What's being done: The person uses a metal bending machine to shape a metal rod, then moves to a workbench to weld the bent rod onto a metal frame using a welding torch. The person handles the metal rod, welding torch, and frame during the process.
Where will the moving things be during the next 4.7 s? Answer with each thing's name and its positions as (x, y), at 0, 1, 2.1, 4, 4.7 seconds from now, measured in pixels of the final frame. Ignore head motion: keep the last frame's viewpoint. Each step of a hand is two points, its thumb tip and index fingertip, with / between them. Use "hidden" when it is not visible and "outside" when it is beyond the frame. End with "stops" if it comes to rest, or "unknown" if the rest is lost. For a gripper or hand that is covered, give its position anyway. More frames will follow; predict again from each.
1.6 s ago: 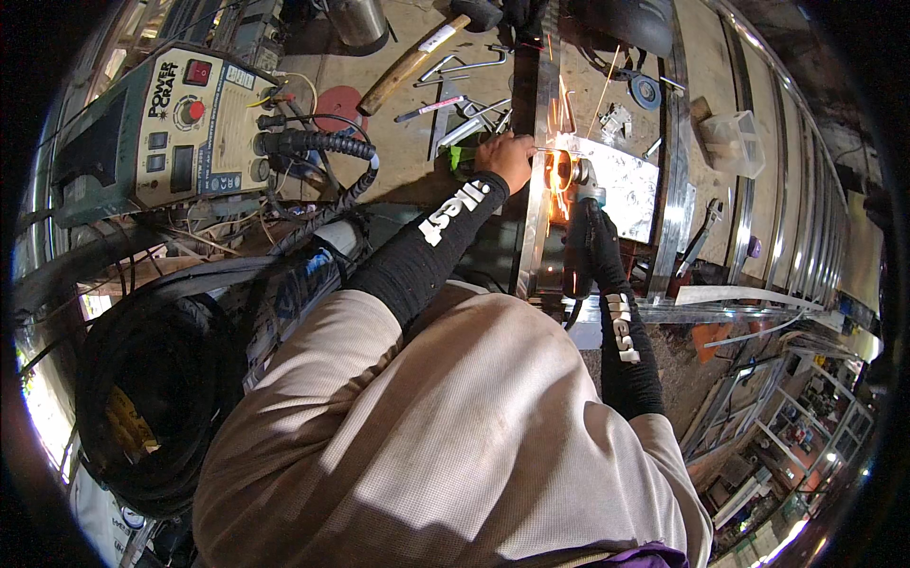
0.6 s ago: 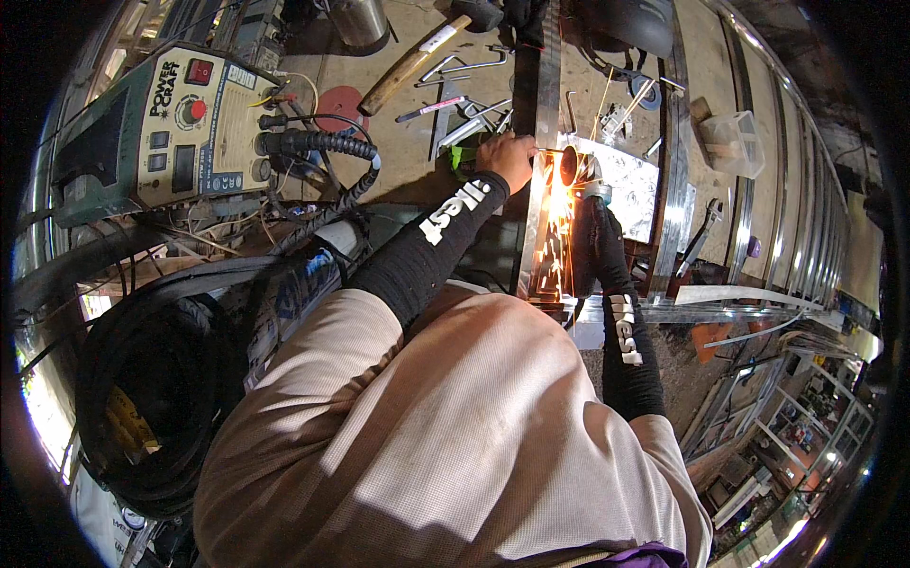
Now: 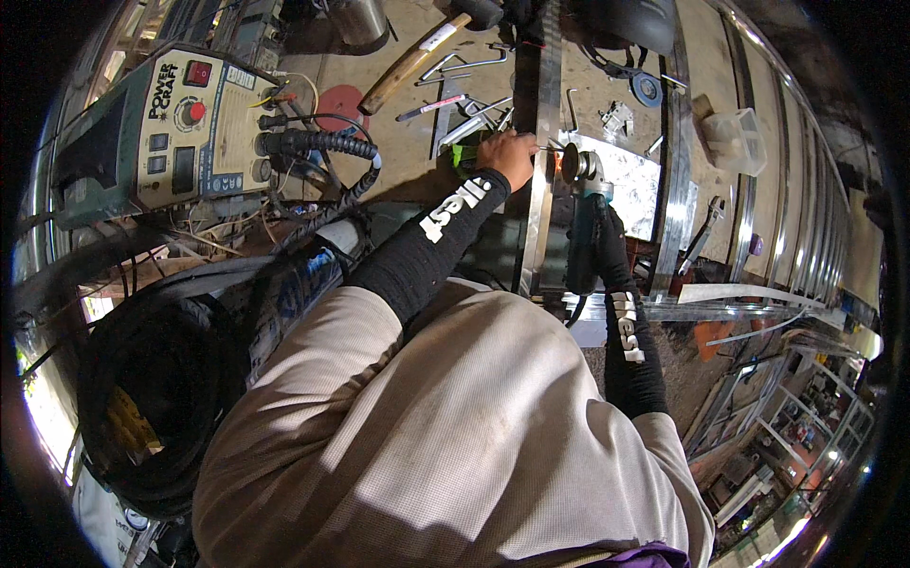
teal angle grinder: (586, 216) (596, 288) (611, 282) (600, 306) (631, 276)
bent metal rod: (547, 149) (573, 102) (563, 164) (557, 245) (543, 187)
left hand: (531, 149)/(529, 149) (570, 96)/(559, 92) (579, 148)/(567, 163) (531, 235)/(549, 238) (522, 198)/(510, 213)
right hand: (600, 206)/(586, 204) (612, 290)/(603, 283) (622, 288)/(616, 275) (622, 301)/(601, 284) (610, 293)/(641, 258)

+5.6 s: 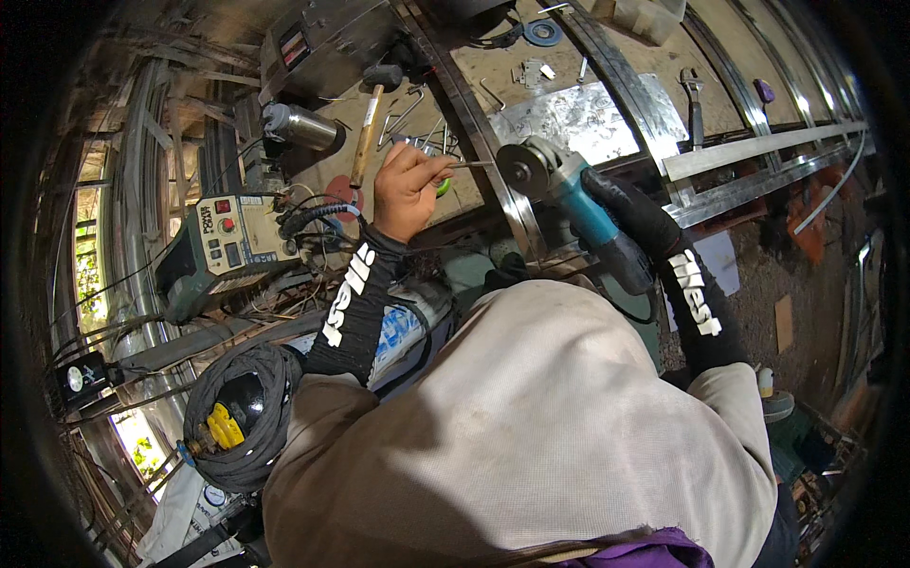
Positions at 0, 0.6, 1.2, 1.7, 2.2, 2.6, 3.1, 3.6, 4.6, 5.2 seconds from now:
teal angle grinder: (583, 209) (559, 178) (580, 176) (589, 179) (577, 187) (563, 182) (590, 169) (578, 136) (586, 117) (586, 117)
bent metal rod: (466, 165) (453, 178) (463, 171) (459, 174) (460, 176) (458, 173) (415, 203) (419, 252) (466, 265) (457, 253)
left hand: (442, 175)/(449, 159) (445, 186)/(448, 176) (454, 182)/(457, 192) (451, 181)/(456, 189) (450, 185)/(453, 189) (447, 181)/(452, 186) (417, 211)/(428, 208) (433, 267)/(433, 259) (486, 276)/(484, 273) (474, 259)/(474, 256)
right hand: (590, 194)/(578, 189) (563, 210)/(568, 161) (575, 217)/(589, 157) (582, 221)/(592, 161) (576, 228)/(584, 168) (569, 226)/(572, 165) (611, 165)/(594, 168) (587, 176)/(580, 180) (588, 163)/(593, 154) (581, 206)/(578, 189)

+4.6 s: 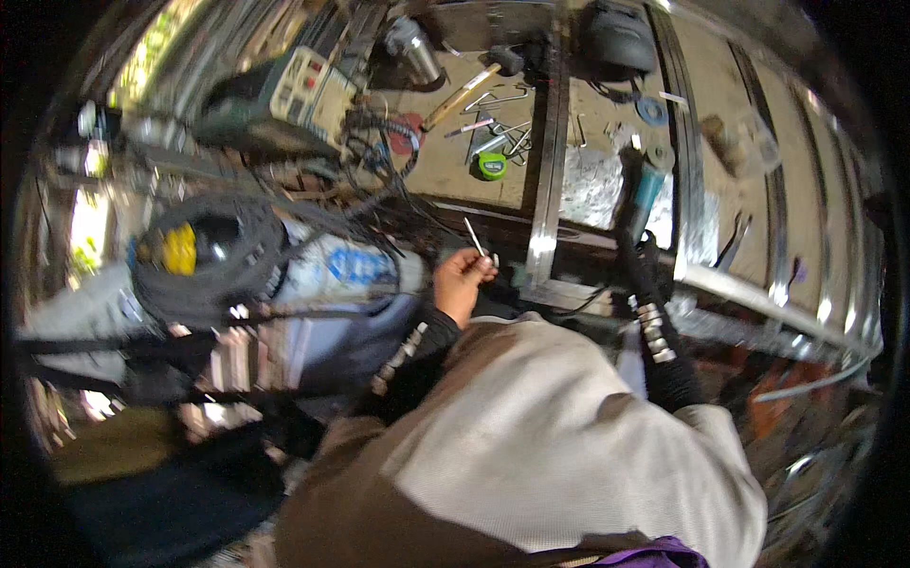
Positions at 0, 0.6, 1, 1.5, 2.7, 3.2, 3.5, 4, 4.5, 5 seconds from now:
bent metal rod: (476, 241) (476, 228) (466, 241) (438, 210) (546, 248) hidden hidden hidden hidden hidden
bunch of bent metal rods: (519, 143) (519, 143) (519, 143) (512, 156) (552, 228) (597, 277) (603, 269) (606, 257) (601, 246) (572, 206)
green tape measure: (492, 165) (492, 165) (492, 165) (492, 165) (492, 165) (493, 168) (464, 171) (454, 166) stops
small metal try square: (479, 143) (479, 143) (479, 143) (479, 143) (479, 143) (479, 143) (470, 137) (458, 146) stops
left hand: (486, 260)/(486, 257) (486, 241)/(487, 239) (468, 256)/(470, 258) (439, 221)/(444, 219) (535, 248)/(533, 250) (502, 186)/(491, 155) (479, 180)/(470, 154) (518, 179)/(515, 172) (518, 155)/(524, 153) (492, 159)/(495, 155)
right hand: (624, 231)/(632, 228) (598, 256)/(604, 242) (529, 162)/(535, 164) (527, 144)/(539, 149) (549, 243)/(546, 240) (591, 286)/(588, 283) (599, 277)/(591, 279) (601, 266)/(596, 266) (599, 257)/(596, 255) (571, 220)/(571, 224)

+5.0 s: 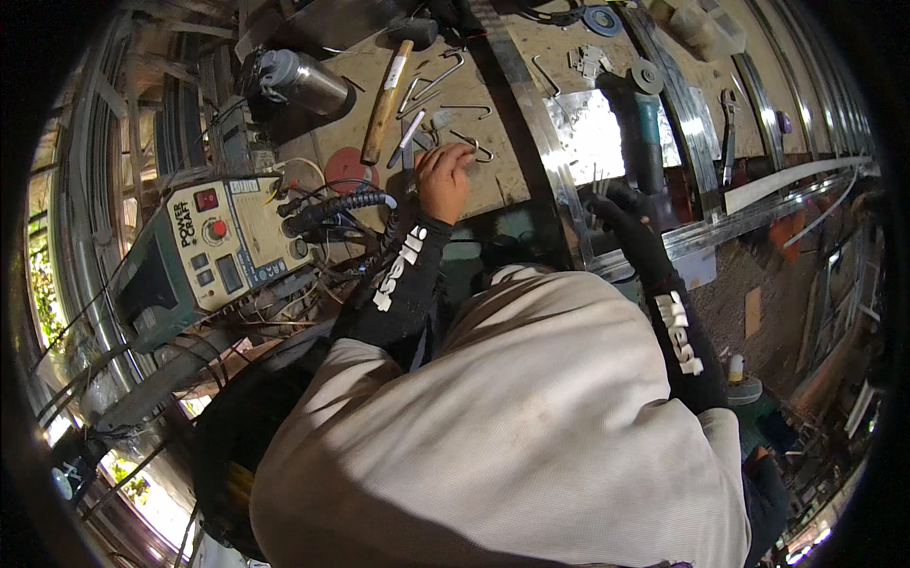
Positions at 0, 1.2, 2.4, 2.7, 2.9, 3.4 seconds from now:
bunch of bent metal rods: (599, 192) (462, 118) (476, 116) stops
bent metal rod: (473, 148) (451, 249) (459, 223) stops
left hand: (467, 158)/(468, 151) (441, 254)/(436, 250) (436, 233)/(439, 232) stops
right hand: (597, 201)/(594, 200) (480, 122)/(487, 117) (493, 150)/(493, 141) (498, 155)/(497, 151) (501, 159)/(500, 155) (502, 155)/(493, 146)

